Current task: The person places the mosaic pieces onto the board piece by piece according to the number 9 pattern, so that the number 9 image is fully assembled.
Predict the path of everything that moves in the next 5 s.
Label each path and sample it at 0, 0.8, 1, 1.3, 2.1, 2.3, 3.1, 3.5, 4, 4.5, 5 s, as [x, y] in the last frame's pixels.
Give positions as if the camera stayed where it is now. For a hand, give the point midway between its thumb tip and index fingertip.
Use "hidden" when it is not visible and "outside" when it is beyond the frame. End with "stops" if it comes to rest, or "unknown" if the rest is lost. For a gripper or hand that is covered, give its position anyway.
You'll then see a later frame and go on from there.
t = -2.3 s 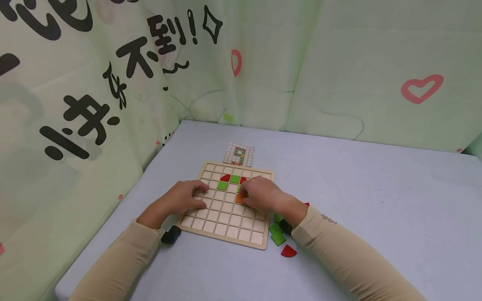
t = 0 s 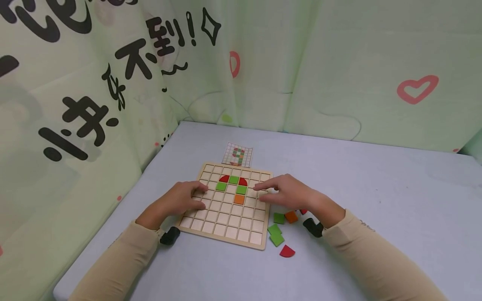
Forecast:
orange square tile: [291, 217] [291, 217] [291, 217] [291, 217] [286, 210] [286, 210] [284, 206] [270, 199] [253, 190] [240, 190] [234, 192]
right hand: [263, 193] [292, 198] [292, 203] [293, 210] [291, 207] [292, 207] [290, 204] [278, 197] [261, 188] [248, 189] [242, 190]

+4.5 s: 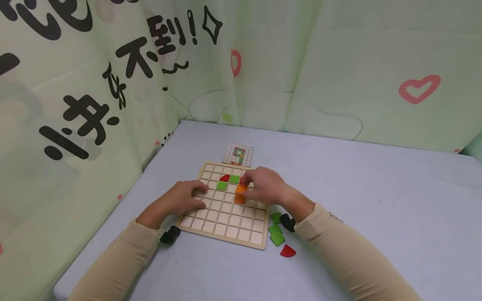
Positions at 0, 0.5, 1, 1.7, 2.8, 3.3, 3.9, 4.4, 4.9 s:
orange square tile: [241, 190] [235, 191] [233, 194] [231, 197] stops
right hand: [248, 189] [242, 189] [239, 192] [238, 193] [236, 194] [237, 195] [245, 188] [261, 185] [286, 189]

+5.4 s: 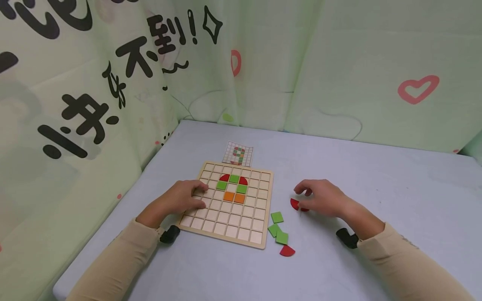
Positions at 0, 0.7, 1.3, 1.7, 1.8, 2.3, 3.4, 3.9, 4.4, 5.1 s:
red quarter-circle tile: [294, 204] [294, 204] [294, 203] [294, 202] [294, 202] [292, 201] [269, 191] [245, 189] [232, 190] [222, 191]
right hand: [302, 197] [306, 203] [300, 203] [299, 203] [299, 202] [299, 201] [275, 191] [252, 188] [239, 189] [230, 190]

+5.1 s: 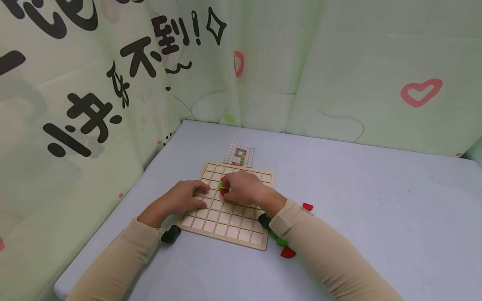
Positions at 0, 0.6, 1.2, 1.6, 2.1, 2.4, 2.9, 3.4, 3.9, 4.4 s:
right hand: [231, 191] [228, 191] [228, 193] [228, 193] [228, 193] [229, 192] [229, 193] [232, 191] [237, 195] [260, 196]

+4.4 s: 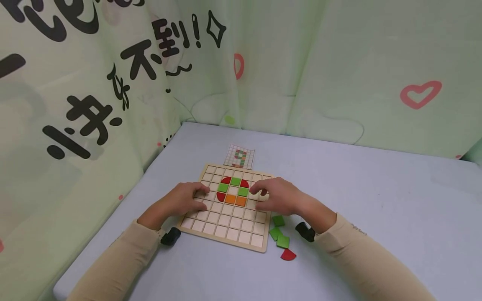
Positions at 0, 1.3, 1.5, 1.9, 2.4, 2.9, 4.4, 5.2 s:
green square tile: [278, 221] [277, 219] [276, 216] [276, 215] [275, 214] [276, 212] [246, 208] [240, 211]
right hand: [259, 198] [283, 214] [282, 214] [284, 213] [282, 212] [282, 209] [252, 206] [248, 209]

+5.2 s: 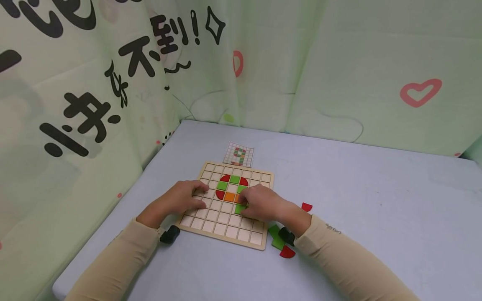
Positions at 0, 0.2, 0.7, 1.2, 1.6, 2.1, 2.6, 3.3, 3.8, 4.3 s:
right hand: [247, 208] [247, 208] [247, 207] [245, 207] [244, 207] [244, 209] [246, 210] [247, 210] [251, 211] [267, 213]

